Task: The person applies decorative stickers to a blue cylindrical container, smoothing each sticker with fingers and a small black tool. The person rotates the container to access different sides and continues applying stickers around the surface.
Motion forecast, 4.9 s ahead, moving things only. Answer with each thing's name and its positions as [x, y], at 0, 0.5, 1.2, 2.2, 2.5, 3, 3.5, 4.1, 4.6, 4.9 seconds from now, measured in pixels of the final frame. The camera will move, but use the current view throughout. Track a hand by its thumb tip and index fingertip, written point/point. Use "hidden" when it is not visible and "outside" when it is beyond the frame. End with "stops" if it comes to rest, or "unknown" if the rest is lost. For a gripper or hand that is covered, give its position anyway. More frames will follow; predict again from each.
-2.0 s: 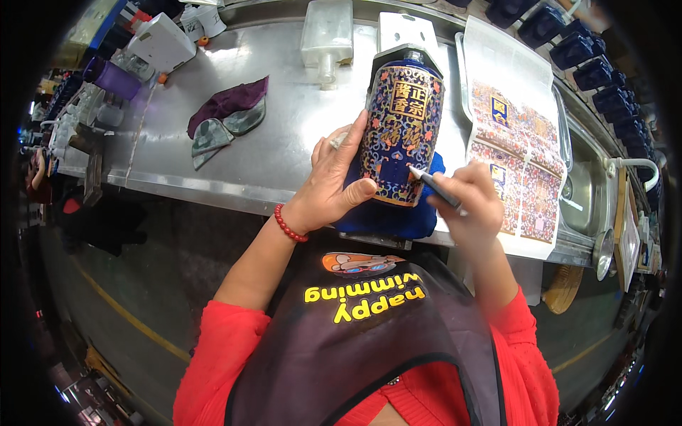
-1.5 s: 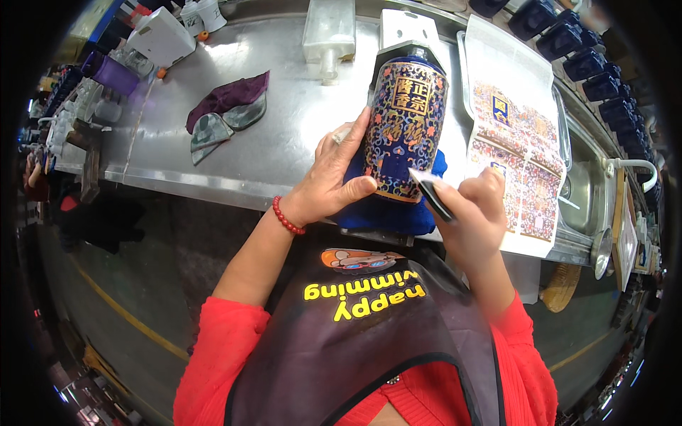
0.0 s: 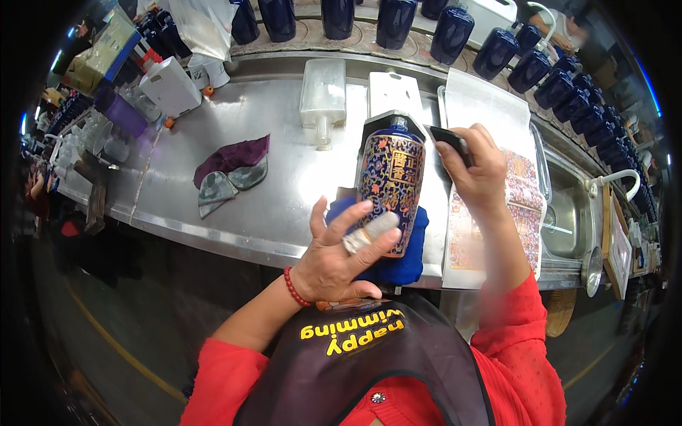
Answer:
small black scraper with pale edge: [448, 143] [422, 158] [429, 241] hidden hidden hidden [430, 239] [452, 151] hidden hidden
left hand: [383, 291]/[389, 224] [373, 209]/[362, 142] [389, 261]/[354, 176] [373, 275]/[367, 229] [373, 275]/[371, 236] [374, 273]/[378, 241] [361, 267]/[375, 245] [365, 272]/[367, 238] [388, 205]/[379, 142] [393, 202]/[379, 141]
right hand: [435, 159]/[439, 150] [411, 177]/[410, 160] [431, 235]/[433, 227] [407, 264]/[393, 236] [405, 267]/[388, 239] [412, 262]/[393, 238] [430, 251]/[433, 231] [447, 159]/[440, 134] [438, 191]/[408, 148] [434, 188]/[408, 141]

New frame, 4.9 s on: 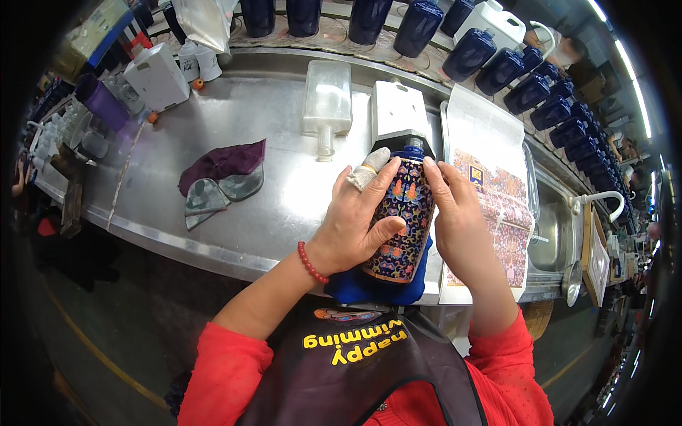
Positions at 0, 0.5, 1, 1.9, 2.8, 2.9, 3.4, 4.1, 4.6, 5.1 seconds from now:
right hand: [441, 211]/[424, 164] [435, 207]/[418, 160] [436, 207]/[419, 159] [437, 214]/[424, 168] [435, 233]/[416, 186] [436, 234]/[417, 187] [431, 249]/[415, 206] [429, 259]/[411, 219] [431, 258]/[407, 221] [434, 265]/[409, 230]

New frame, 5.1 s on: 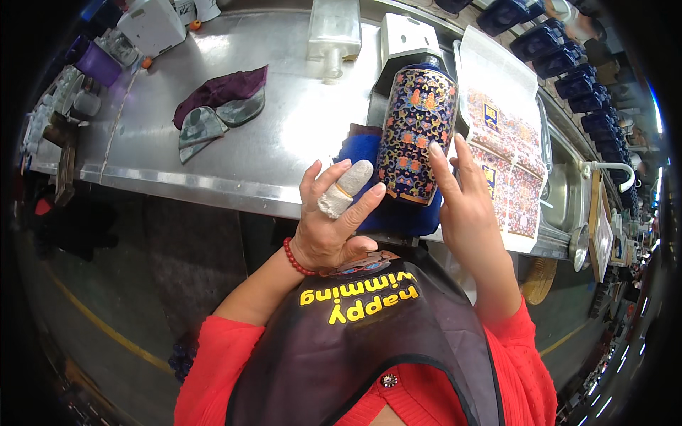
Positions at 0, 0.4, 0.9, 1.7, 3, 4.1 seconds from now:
left hand: [381, 250]/[384, 191] [396, 252]/[398, 190] [398, 252]/[397, 198] [392, 246]/[393, 198] [391, 194]/[378, 161] [394, 192]/[379, 159]
right hand: [451, 194]/[426, 149] [439, 222]/[411, 193] [438, 225]/[412, 195] [438, 223]/[415, 194] [440, 207]/[437, 186] [444, 205]/[439, 188]

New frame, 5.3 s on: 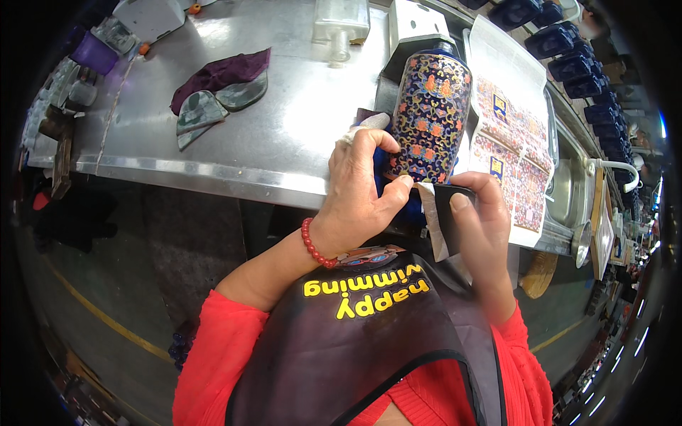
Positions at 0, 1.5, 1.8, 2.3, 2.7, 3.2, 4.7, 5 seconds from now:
small black scraper with pale edge: [444, 219] [456, 207] [453, 207] [450, 206] [467, 189] [438, 133] [434, 174] [461, 133]
left hand: [404, 182]/[391, 145] [397, 223]/[402, 187] [401, 224]/[405, 188] [405, 232]/[410, 190] [413, 207]/[398, 134] [409, 194]/[391, 122] [406, 200]/[385, 121] [410, 200]/[380, 119]
right hand: [455, 196]/[450, 178] [466, 190]/[462, 176] [464, 188]/[457, 176] [460, 188]/[455, 176] [473, 175]/[478, 159] [447, 150]/[441, 133] [448, 152]/[445, 138] [460, 141]/[462, 124]

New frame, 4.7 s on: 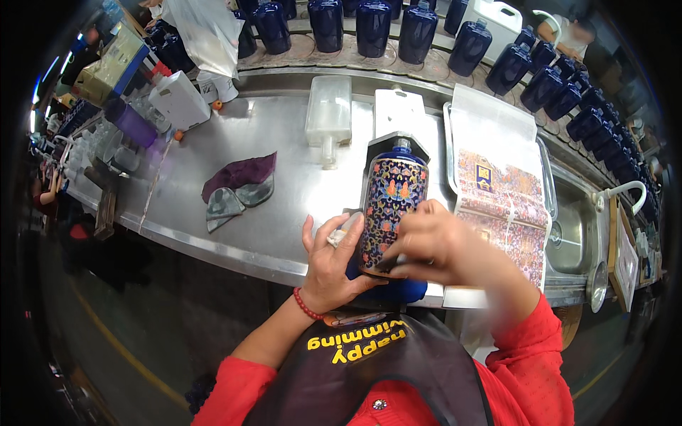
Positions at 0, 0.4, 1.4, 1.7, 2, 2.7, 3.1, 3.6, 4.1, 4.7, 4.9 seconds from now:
small black scraper with pale edge: [389, 261] [423, 218] hidden hidden hidden hidden hidden hidden [459, 179] [454, 170] [454, 169]
left hand: [385, 280]/[359, 217] [384, 281]/[357, 215] [398, 236]/[387, 164] [398, 238]/[386, 165] [403, 251]/[389, 162] [395, 234]/[392, 173] [406, 238]/[399, 181] [392, 211]/[382, 173] [386, 174]/[382, 159] [394, 175]/[400, 158] [396, 176]/[400, 160]
right hand: [403, 240]/[396, 230] [423, 226]/[423, 210] [429, 203]/[405, 168] [431, 203]/[409, 166] [439, 202]/[420, 166] [436, 210]/[409, 177] [440, 206]/[423, 172] [442, 207]/[425, 173] [460, 189]/[456, 158] [452, 169]/[453, 150] [453, 164]/[455, 147]

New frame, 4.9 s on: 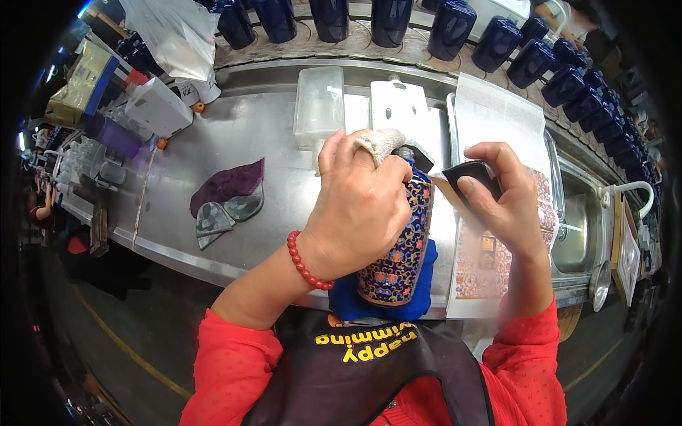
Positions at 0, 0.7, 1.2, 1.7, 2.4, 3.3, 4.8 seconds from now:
small black scraper with pale edge: [465, 184] [454, 166] [462, 172] [444, 153] [440, 149] [438, 157] [444, 181]
left hand: [398, 193]/[402, 175] [402, 185]/[403, 172] [416, 195]/[414, 182] [376, 202]/[381, 184] [372, 210]/[377, 194] [380, 212]/[386, 195] [389, 230]/[409, 202]
right hand: [463, 179]/[466, 158] [445, 162]/[443, 141] [455, 165]/[457, 149] [424, 153]/[423, 138] [417, 155]/[413, 140] [415, 168]/[412, 148] [433, 174]/[435, 159]

